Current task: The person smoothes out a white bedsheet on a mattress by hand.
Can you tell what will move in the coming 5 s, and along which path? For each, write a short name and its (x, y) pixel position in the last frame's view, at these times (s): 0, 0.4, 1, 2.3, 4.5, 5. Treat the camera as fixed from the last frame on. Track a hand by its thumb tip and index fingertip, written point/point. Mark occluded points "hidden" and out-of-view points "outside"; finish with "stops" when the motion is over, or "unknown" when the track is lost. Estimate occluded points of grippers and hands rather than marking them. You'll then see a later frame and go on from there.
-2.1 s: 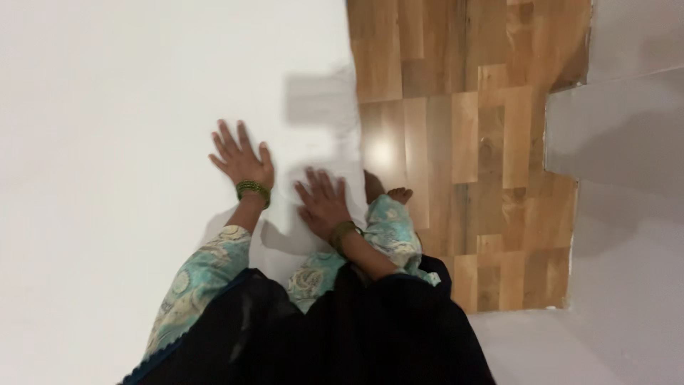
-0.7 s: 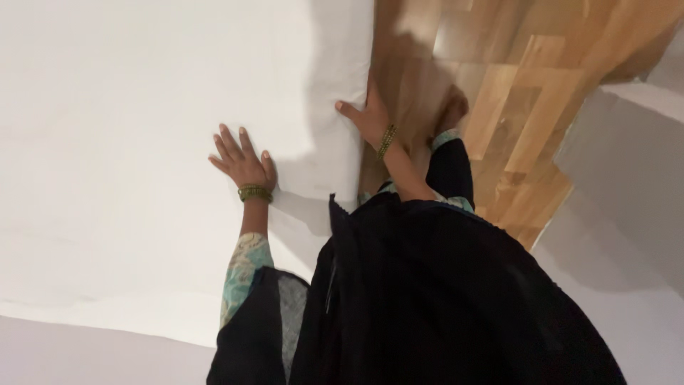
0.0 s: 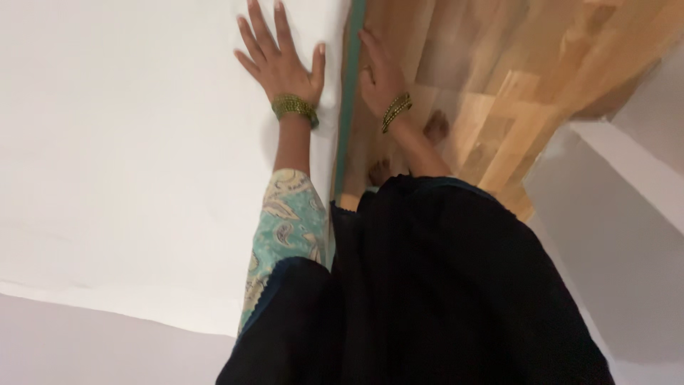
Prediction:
white bedsheet: (166, 150) (169, 167) (183, 170) (223, 168) (184, 299) (165, 314)
left hand: (320, 38)/(276, 3) (327, 88)/(290, 59) (336, 120)/(301, 94) (305, 115)/(278, 101) (253, 312)/(237, 304) (211, 221)/(187, 218)
right hand: (373, 72)/(366, 37) (366, 62)/(356, 33) (374, 72)/(367, 44) (379, 91)/(376, 67) unknown

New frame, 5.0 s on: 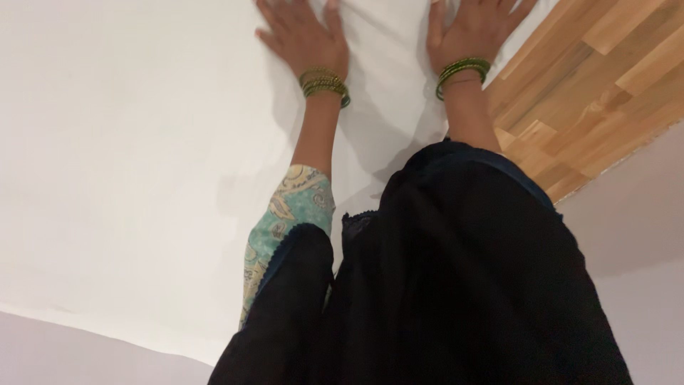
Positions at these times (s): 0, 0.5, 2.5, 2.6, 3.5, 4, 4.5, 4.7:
white bedsheet: (198, 155) (167, 162) (189, 131) (187, 127) (189, 169) (205, 189) (200, 172) (199, 160)
left hand: (327, 5)/outside outside (303, 44)/(266, 14) (297, 55)/(261, 25) (249, 15)/outside outside (302, 1)/outside (302, 13)/outside

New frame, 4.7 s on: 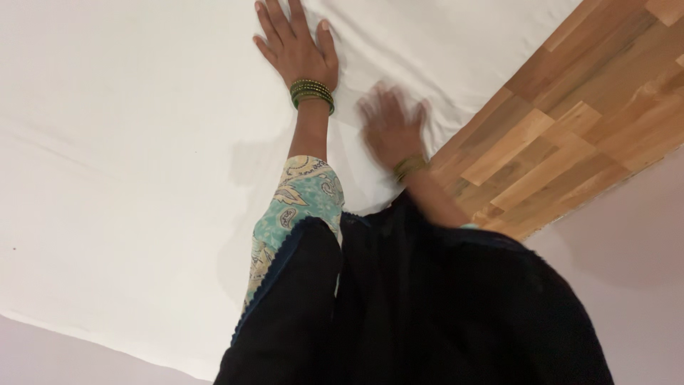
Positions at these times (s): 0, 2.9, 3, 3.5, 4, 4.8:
white bedsheet: (208, 155) (305, 103) (308, 101) (317, 90) (328, 54) outside
left hand: (321, 21)/outside (429, 2)/outside (425, 5)/outside (392, 13)/outside outside outside
right hand: (366, 131)/(364, 100) outside outside outside outside outside

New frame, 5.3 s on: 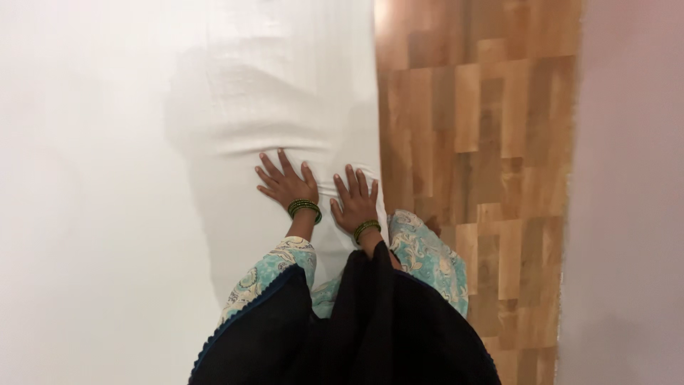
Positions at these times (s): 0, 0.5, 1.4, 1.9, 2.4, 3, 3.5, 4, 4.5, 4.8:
white bedsheet: (187, 176) (163, 148) (191, 142) (191, 142) (191, 142) (177, 185) (169, 186) (161, 185) (178, 196) (181, 202)
left hand: (304, 163)/(280, 148) (324, 201)/(314, 177) (399, 300)/(408, 292) (415, 303)/(415, 290) (358, 369)/(356, 354) (290, 209)/(284, 185) (266, 191)/(262, 160) (262, 182)/(256, 150) (265, 177)/(255, 143) (265, 179)/(256, 144)
right hand: (334, 201)/(337, 176) (463, 311)/(482, 310) outside (417, 376)/(437, 368) (407, 329)/(418, 311) (496, 357)/(499, 348) (274, 246)/(270, 216) (297, 130)/(308, 102) (245, 121)/(245, 93) (296, 103)/(311, 77)

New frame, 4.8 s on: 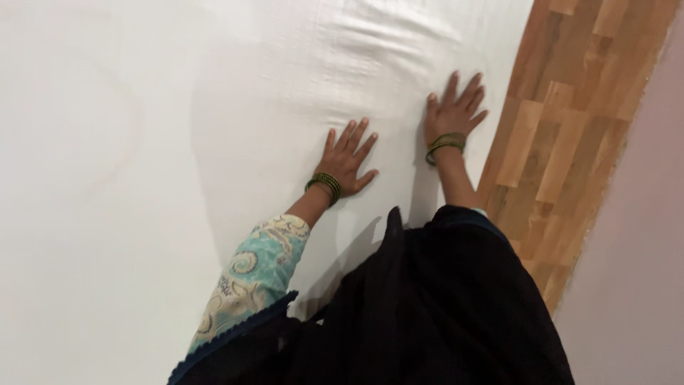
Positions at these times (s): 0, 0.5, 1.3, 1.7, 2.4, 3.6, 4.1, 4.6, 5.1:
white bedsheet: (230, 171) (226, 173) (209, 199) (238, 200) (230, 184) (226, 154) (210, 155) (216, 158) (195, 159)
left hand: (375, 173)/(375, 133) (368, 167)/(375, 138) (303, 176)/(296, 152) (192, 199)/(160, 186) (416, 198)/(419, 167) (445, 235)/(447, 205) (347, 86)/(321, 52) (468, 125)/(474, 93) (375, 197)/(368, 166)
right hand: (427, 97)/(451, 72) (401, 190)/(419, 160) (407, 237)/(421, 211) (340, 259)/(339, 227) (448, 223)/(475, 211) (466, 231)/(486, 218) (368, 199)/(374, 167) (417, 191)/(437, 167) (405, 219)/(425, 198)

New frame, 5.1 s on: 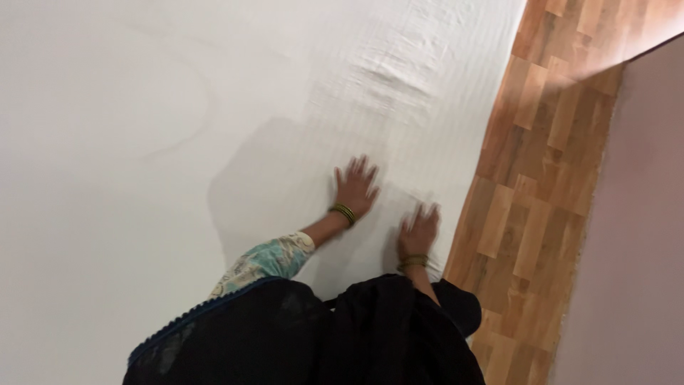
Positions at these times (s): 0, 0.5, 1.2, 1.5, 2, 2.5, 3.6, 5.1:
white bedsheet: (230, 166) (231, 158) (208, 183) (209, 188) (202, 191) (211, 188) (227, 180) (219, 182)
left hand: (384, 193)/(381, 170) (369, 179)/(367, 155) (349, 210)/(347, 186) (344, 224)/(347, 200) (345, 227)/(350, 203) (396, 264)/(406, 242) (422, 275)/(436, 258) (355, 162)/(349, 140)
right hand: (404, 219)/(422, 203) (391, 191)/(400, 171) (435, 238)/(449, 235) (355, 229)/(357, 207) (422, 228)/(446, 219) (435, 248)/(454, 242) (453, 250)/(454, 252) (406, 220)/(420, 203)

